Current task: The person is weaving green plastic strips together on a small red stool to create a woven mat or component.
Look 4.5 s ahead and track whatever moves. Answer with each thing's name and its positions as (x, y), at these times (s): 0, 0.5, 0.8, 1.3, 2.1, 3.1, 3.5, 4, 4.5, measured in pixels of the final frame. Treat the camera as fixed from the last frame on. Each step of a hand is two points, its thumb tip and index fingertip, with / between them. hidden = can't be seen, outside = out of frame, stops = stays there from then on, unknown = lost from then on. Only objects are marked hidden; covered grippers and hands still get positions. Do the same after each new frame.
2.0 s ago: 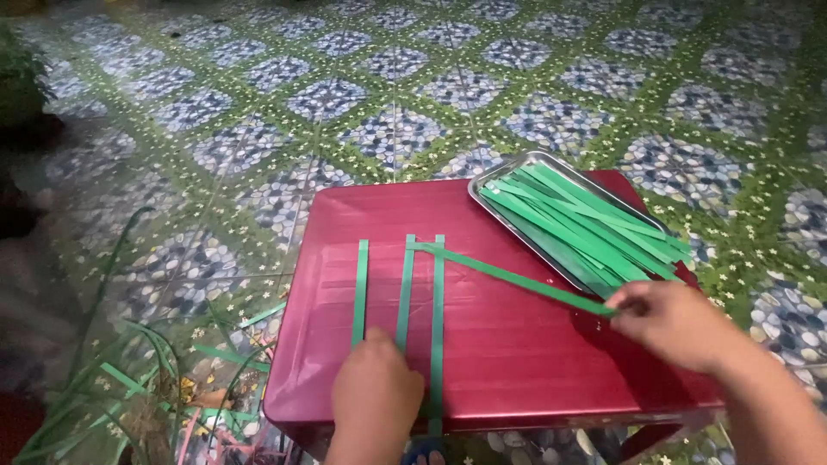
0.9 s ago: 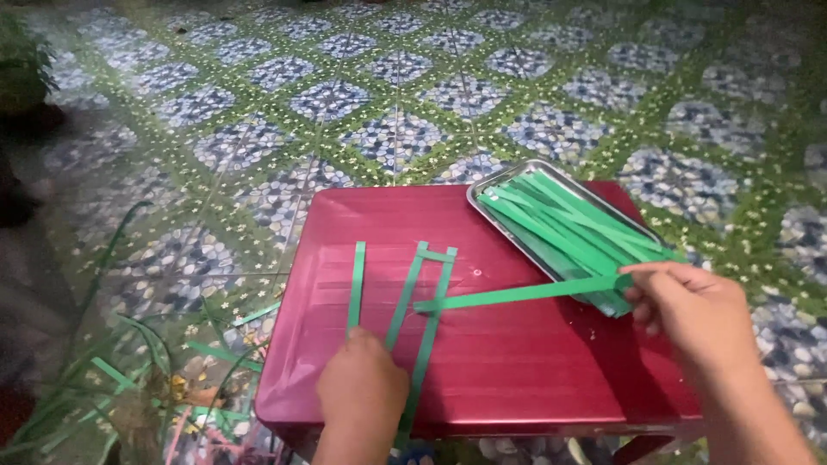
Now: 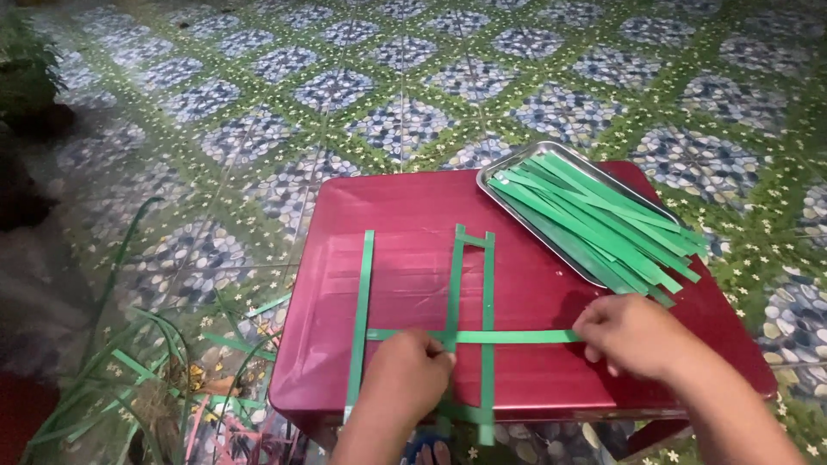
green plastic strip: (486, 337) (474, 345) (466, 342) (478, 343) (471, 348) (472, 364) stops
ladder-shaped green strip frame: (470, 325) (478, 327) (478, 327) (478, 327) (478, 314) (471, 306) stops
green strip with white tip: (360, 320) (359, 306) (337, 300) (329, 286) stops
left hand: (449, 357)/(442, 371) (397, 360)/(381, 324) (329, 345)/(336, 308) (456, 409)/(452, 311) (462, 424)/(456, 335) (460, 412)/(456, 361) (460, 414)/(456, 360) (461, 362)/(445, 332) (446, 341)/(435, 324)
right hand: (581, 328)/(576, 342) (555, 350)/(559, 334) (540, 362)/(534, 337) (536, 368)/(528, 334) (509, 413)/(508, 340) (513, 406)/(505, 356) (511, 413)/(503, 360) (608, 288)/(624, 264) (641, 283)/(639, 286)

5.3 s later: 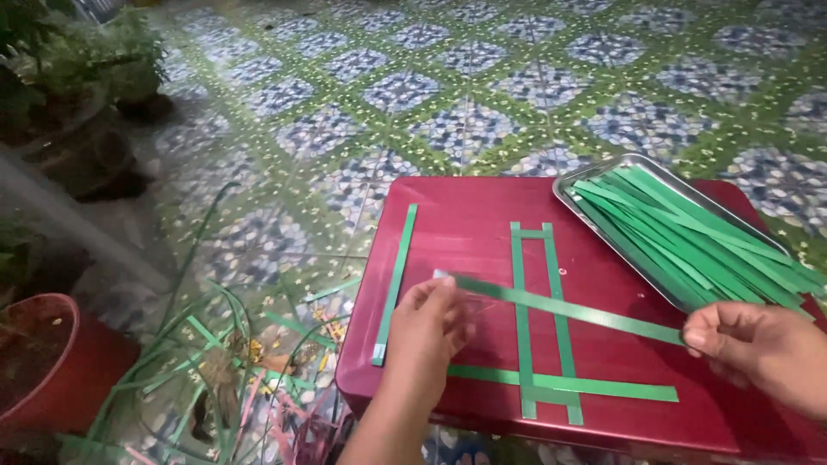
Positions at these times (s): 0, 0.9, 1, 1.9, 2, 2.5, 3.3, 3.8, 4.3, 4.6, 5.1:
green plastic strip: (548, 382) (548, 382) (548, 382) (548, 382) (548, 382) (548, 382) (566, 382) (567, 384) (563, 386) (571, 384) (567, 374)
ladder-shaped green strip frame: (541, 318) (541, 318) (541, 318) (561, 317) (561, 319) (561, 318) (561, 321) (561, 321) (561, 321) (561, 324) (556, 315)
green plastic strip: (569, 310) (449, 316) (447, 317) (492, 339) (522, 345) (559, 358) (569, 365) stops
left hand: (449, 278)/(450, 283) (376, 274)/(369, 269) (371, 271)/(363, 268) (419, 293)/(410, 294) (441, 307)/(434, 304) (465, 344)/(457, 328) (431, 363)/(465, 338) (427, 360)/(459, 345) (484, 384)/(479, 347) (566, 439)/(547, 346) (562, 425)/(543, 357)
right hand: (686, 335)/(693, 354) (602, 385)/(604, 356) (595, 396)/(596, 358) (579, 427)/(580, 335) (579, 429)/(580, 337) (579, 430)/(580, 338) (668, 407)/(652, 366) (685, 410)/(678, 378) (670, 420)/(662, 379) (610, 445)/(601, 361) (596, 431)/(591, 358)

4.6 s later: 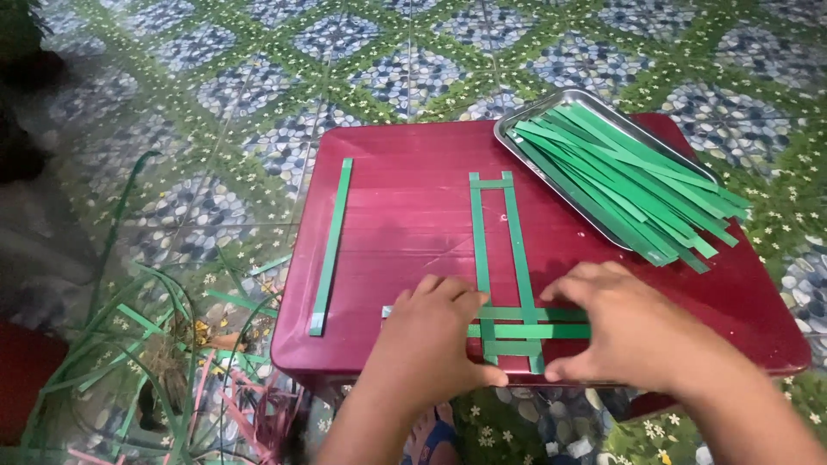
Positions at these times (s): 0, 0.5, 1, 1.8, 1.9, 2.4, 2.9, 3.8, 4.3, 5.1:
left hand: (505, 385)/(485, 294) (502, 371)/(483, 306) (503, 371)/(483, 303) (439, 305)/(467, 300) (430, 310)/(469, 302) (420, 317)/(468, 305) (452, 310)/(472, 304) (452, 308)/(474, 308) (455, 312)/(474, 309) (486, 339)/(480, 297)
right hand: (548, 383)/(540, 303) (536, 371)/(531, 301) (552, 336)/(547, 311) (555, 334)/(551, 316) (555, 336)/(548, 309) (555, 334)/(551, 321) (555, 336)/(553, 322) (553, 338)/(550, 317) (553, 336)/(550, 315) (555, 336)/(545, 308)

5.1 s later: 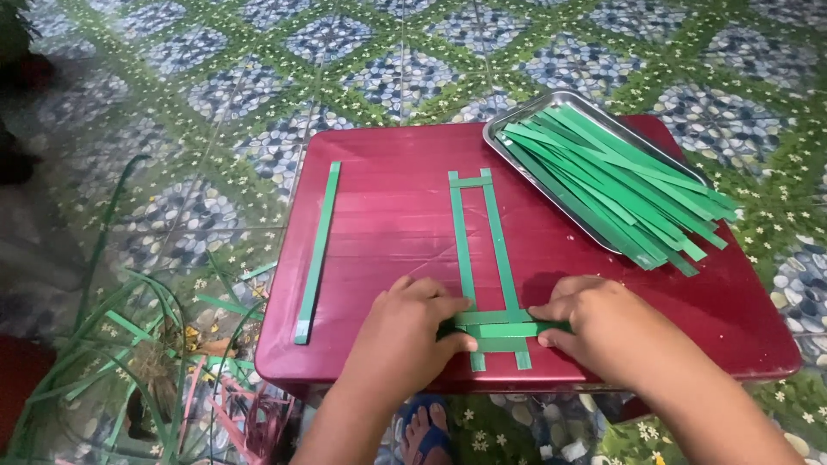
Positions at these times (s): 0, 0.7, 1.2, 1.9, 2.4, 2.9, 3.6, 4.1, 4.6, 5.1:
dark green strip with white marks: hidden hidden hidden hidden (554, 123) (469, 249) (481, 237) (507, 231) (506, 233) (474, 257)
left hand: (474, 345)/(469, 302) (393, 291)/(408, 275) (362, 318)/(389, 305) (430, 293)/(430, 284) (425, 271)/(431, 255) (374, 240)/(378, 254) (375, 241)/(368, 248) (385, 241)/(390, 257) (378, 241)/(383, 251) (355, 233)/(365, 245)
right hand: (546, 341)/(536, 311) (550, 334)/(540, 301) (567, 314)/(563, 290) (640, 247)/(642, 246) (632, 236)/(629, 243) (599, 247)/(598, 257) (621, 230)/(607, 219) (664, 209)/(651, 207) (671, 217)/(645, 201) (594, 274)/(573, 270)

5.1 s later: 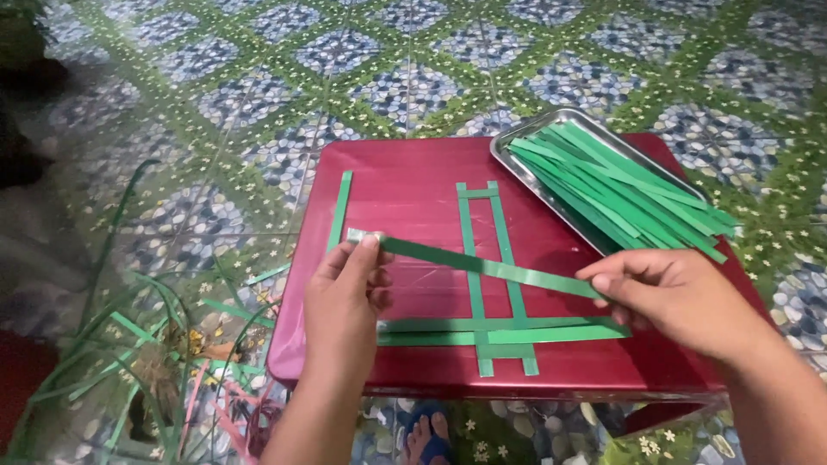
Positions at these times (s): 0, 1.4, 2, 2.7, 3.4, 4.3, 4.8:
dark green strip with white marks: (485, 266) (518, 234) (520, 205) (547, 218) (524, 225) (559, 224) (559, 224)
left hand: (372, 240)/(381, 252) (385, 249)/(389, 243) (404, 256)/(415, 248) (395, 255)/(410, 247) stops
right hand: (599, 284)/(578, 281) (658, 224)/(639, 220) (599, 244)/(594, 226) (617, 278)/(601, 259) (584, 276)/(589, 274) (662, 242)/(657, 260) (666, 242)/(665, 254)

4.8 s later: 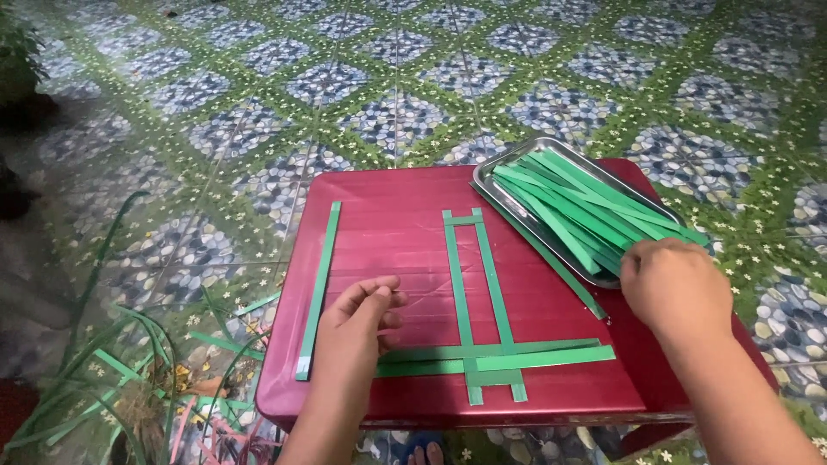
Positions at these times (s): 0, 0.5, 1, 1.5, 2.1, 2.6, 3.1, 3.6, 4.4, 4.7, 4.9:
light green plastic strip: (576, 216) (574, 212) (505, 284) (498, 270) (500, 275) (498, 278) (478, 291) (558, 214) (560, 234) stops
left hand: (384, 293)/(398, 284) (391, 294)/(402, 283) (379, 283)/(387, 293) (357, 278)/(365, 290) (356, 270)/(366, 269) (383, 286)/(369, 271) (359, 276)/(352, 256) (370, 279)/(373, 269) (370, 283)/(380, 275) (370, 285)/(381, 276) (376, 288)/(383, 278)
right hand: (643, 265)/(643, 276) (658, 246)/(654, 258) (624, 284)/(614, 282) (636, 271)/(619, 246) (624, 274)/(622, 269) (618, 278)/(616, 242) (599, 308)/(584, 293) (623, 255)/(622, 244) (658, 252)/(666, 249) (673, 252)/(664, 250) (685, 242)/(673, 238)

